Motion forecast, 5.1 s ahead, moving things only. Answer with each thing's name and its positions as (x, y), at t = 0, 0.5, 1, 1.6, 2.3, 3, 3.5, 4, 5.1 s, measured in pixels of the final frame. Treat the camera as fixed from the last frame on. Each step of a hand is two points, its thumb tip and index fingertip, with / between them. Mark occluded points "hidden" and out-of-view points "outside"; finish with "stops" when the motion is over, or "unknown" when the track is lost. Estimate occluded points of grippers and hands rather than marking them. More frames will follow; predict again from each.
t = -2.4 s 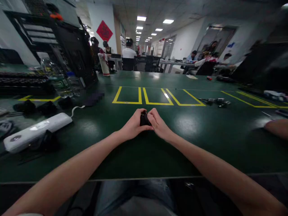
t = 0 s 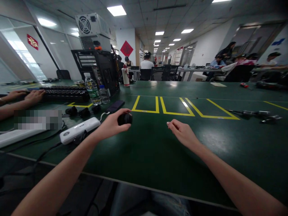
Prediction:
small black plastic device: (125, 119) (75, 119) (78, 120) stops
small black plastic device: (85, 113) (85, 113) (85, 98) (162, 125) (163, 129) (161, 128) stops
left hand: (130, 125)/(131, 111) (79, 121)/(81, 116) (86, 99)/(85, 96) (165, 134)/(164, 117) (168, 140)/(167, 122) (166, 138)/(166, 122) (164, 137)/(166, 123) stops
right hand: (169, 125)/(170, 131) (164, 129)/(165, 133) (164, 130)/(165, 134) (164, 132)/(166, 125) (167, 123)/(165, 129) (165, 131)/(164, 125) (165, 132)/(166, 126) (164, 129)/(164, 126) (165, 127)/(164, 125)

